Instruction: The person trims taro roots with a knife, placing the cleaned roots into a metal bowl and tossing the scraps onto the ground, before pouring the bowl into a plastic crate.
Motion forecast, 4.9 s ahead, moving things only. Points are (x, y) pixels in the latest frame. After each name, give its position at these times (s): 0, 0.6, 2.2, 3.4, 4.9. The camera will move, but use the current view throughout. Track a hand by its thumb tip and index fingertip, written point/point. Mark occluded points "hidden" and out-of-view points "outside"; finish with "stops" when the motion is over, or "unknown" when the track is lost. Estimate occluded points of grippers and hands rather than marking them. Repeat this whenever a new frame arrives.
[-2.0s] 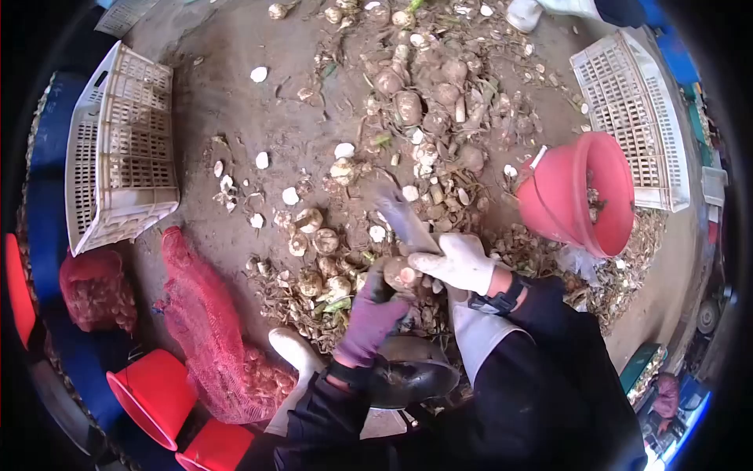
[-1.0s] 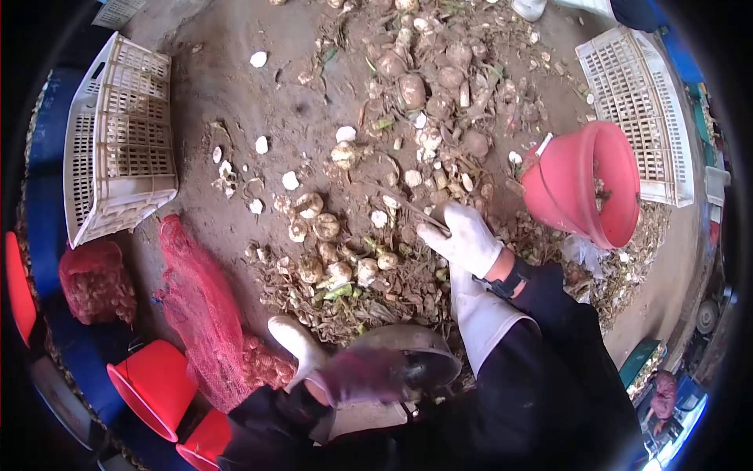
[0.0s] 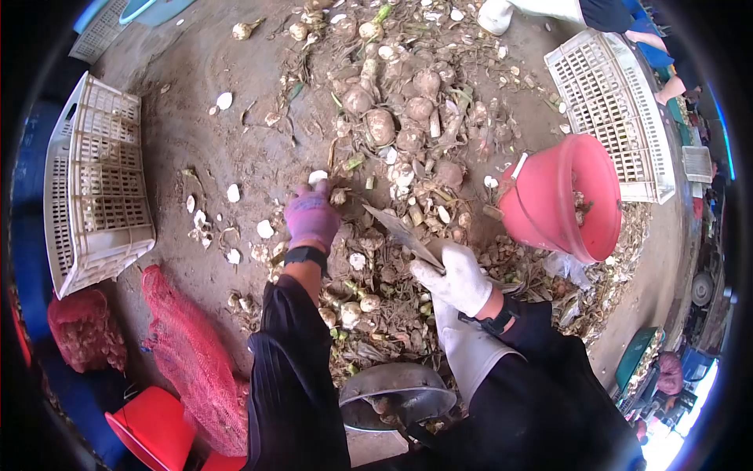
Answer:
cleaver knife: (402, 234) (409, 259) hidden (356, 323) (400, 251)
taro root with green stem: (334, 194) (352, 288) (394, 362) (352, 306) hidden
left hand: (331, 214)/(323, 189) (366, 296)/(351, 269) (385, 359)/(387, 327) (364, 325)/(347, 299) (292, 265)/(292, 241)
right hand: (411, 266)/(423, 262) (413, 273)/(430, 265) (410, 278)/(419, 266) (394, 324)/(402, 306) (416, 275)/(431, 270)

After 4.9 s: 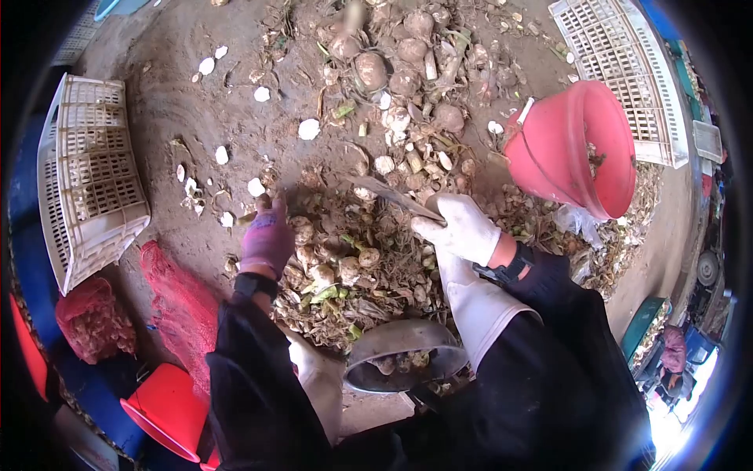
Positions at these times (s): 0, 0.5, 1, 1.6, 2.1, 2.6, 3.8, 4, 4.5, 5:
cleaver knife: (395, 198) (345, 258) (407, 223) (413, 238) (387, 218) (387, 223) (372, 254) (370, 261) (405, 200) (420, 188)
round pale taro root: (272, 207) (330, 240) (363, 276) (395, 340) hidden hidden hidden hidden hidden hidden
pale taro root with stem: (348, 270) (348, 270) (348, 270) (348, 270) (347, 269) (353, 264) (324, 246) (335, 246) hidden hidden
left hand: (284, 221)/(283, 196) (346, 263)/(329, 226) (378, 299)/(372, 266) (407, 382)/(419, 361) (342, 290)/(336, 264) (348, 285)/(347, 244) (326, 264)/(313, 225) (306, 256)/(327, 238) (386, 369)/(388, 341) (370, 200)/(349, 186)
right hand: (414, 224)/(430, 219) (385, 263)/(403, 249) (413, 227)/(426, 218) (408, 252)/(429, 243) (404, 239)/(427, 233) (403, 242)/(429, 237) (407, 265)/(423, 258) (401, 270)/(416, 261) (427, 224)/(442, 225) (437, 214)/(443, 205)

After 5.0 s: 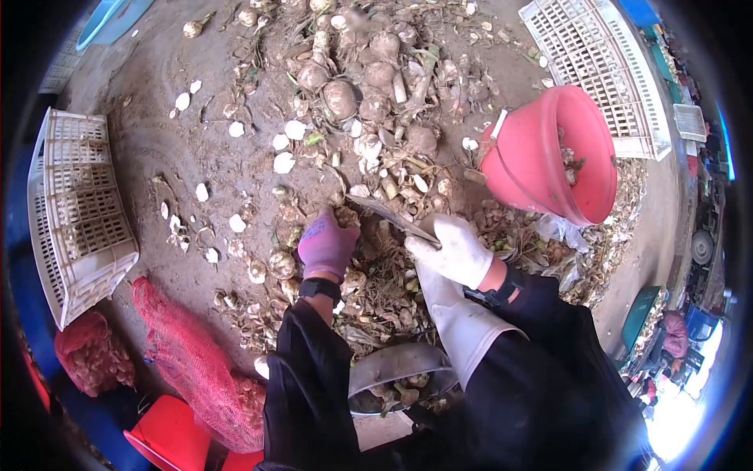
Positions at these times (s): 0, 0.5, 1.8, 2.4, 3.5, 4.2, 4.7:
cleaver knife: (392, 218) (362, 270) (371, 251) (405, 241) (383, 232) (407, 234) (423, 225)
small pale taro root: (345, 218) (354, 250) (311, 283) (395, 374) hidden hidden hidden
left hand: (348, 229)/(326, 216) (371, 269)/(350, 243) (315, 302)/(303, 253) (398, 400)/(412, 354) (341, 298)/(337, 270) (304, 282)/(291, 264) (265, 256)/(277, 252)
right hand: (410, 243)/(417, 232) (408, 274)/(420, 259) (386, 262)/(400, 258) (401, 255)/(422, 252) (402, 252)/(422, 249) (414, 248)/(436, 251) (433, 242)/(443, 241)

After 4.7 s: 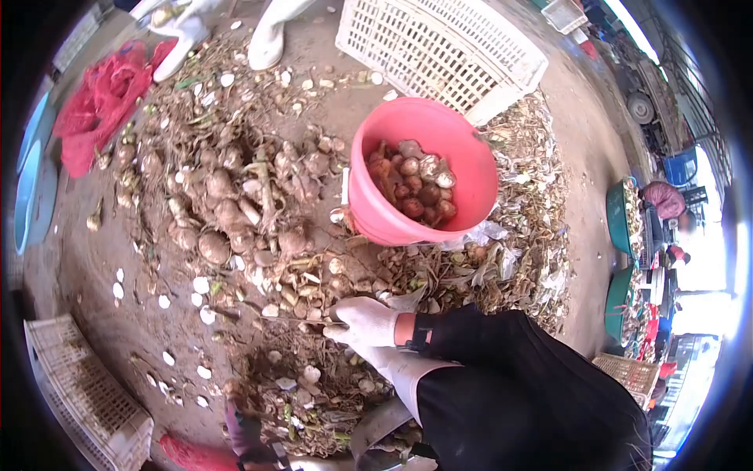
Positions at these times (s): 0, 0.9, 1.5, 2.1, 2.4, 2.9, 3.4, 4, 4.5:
cleaver knife: (315, 321) (342, 258) (310, 312) (279, 386) (282, 392) (302, 332) (273, 366) (292, 318) (305, 317)
muddy brown taro root: (292, 241) (288, 243) (283, 319) (278, 372) (275, 381) (257, 392) (283, 385) hidden hidden
taro root with long green stalk: hidden hidden hidden hidden hidden hidden hidden (248, 325) (273, 373)
left hand: (230, 390)/(238, 382) (272, 257)/(268, 230) (277, 354)/(268, 335) (289, 389)/(264, 370) (285, 397)/(280, 384) (252, 415)/(237, 380) (260, 407)/(269, 380) (267, 338)/(251, 318) (278, 376)/(275, 367)
right hand: (328, 333)/(342, 323) (351, 287)/(363, 282) (338, 323)/(347, 312) (314, 376)/(313, 360) (313, 377)/(308, 362) (301, 341)/(322, 330) (295, 366)/(309, 351) (313, 333)/(334, 321) (318, 326)/(336, 316)

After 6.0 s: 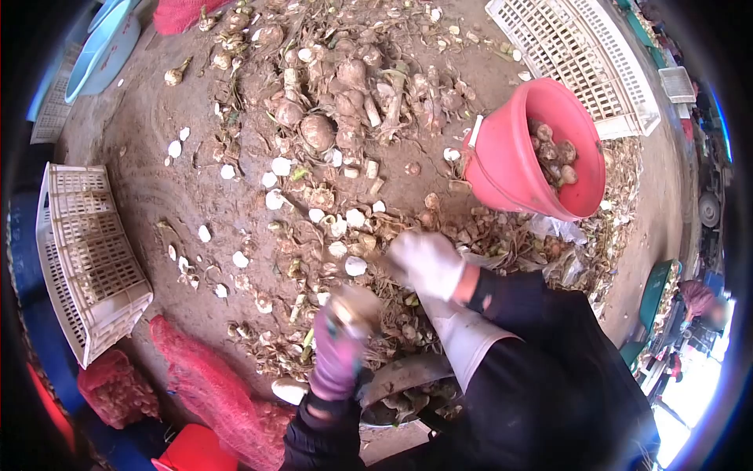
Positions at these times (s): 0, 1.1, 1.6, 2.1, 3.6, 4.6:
cleaver knife: (386, 264) (418, 208) (411, 210) (359, 259) (344, 297) (345, 292)
large round taro root: (318, 132) (318, 132) (329, 181) (341, 264) (336, 299) (297, 258)
left hand: (372, 328)/(368, 303) (338, 208)/(331, 180) (326, 194)/(319, 158) (340, 287)/(325, 241) (354, 309)/(339, 294) (307, 285)/(294, 263)
right hand: (396, 270)/(404, 260) (430, 234)/(450, 235) (426, 235)/(445, 235) (392, 274)/(414, 264) (385, 297)/(388, 283) (385, 297)/(396, 284)

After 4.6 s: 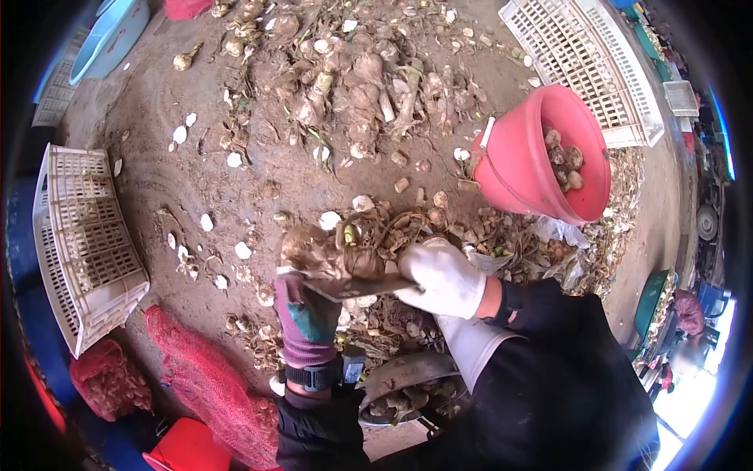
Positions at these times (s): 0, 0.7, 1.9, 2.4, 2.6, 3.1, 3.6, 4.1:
cleaver knife: (356, 286) (403, 215) (368, 250) (355, 227) (348, 233) (335, 299) (420, 219) (437, 201)
large round taro root: (308, 250) (418, 421) hidden hidden hidden hidden hidden hidden
large muddy taro root: (364, 100) (364, 100) (359, 264) (357, 277) (342, 283) (331, 278) (397, 367) hidden
left hand: (318, 278)/(305, 255) (386, 395)/(396, 337) (364, 278)/(364, 265) (362, 309)/(336, 254) (357, 310)/(336, 261) (353, 301)/(318, 265) (417, 414)/(414, 347) (377, 166)/(362, 134)
right hand: (398, 292)/(409, 279) (417, 242)/(430, 240) (395, 254)/(409, 247) (368, 267)/(371, 256) (355, 272)/(362, 261) (379, 301)/(387, 282) (415, 229)/(438, 222) (447, 223)/(453, 221)

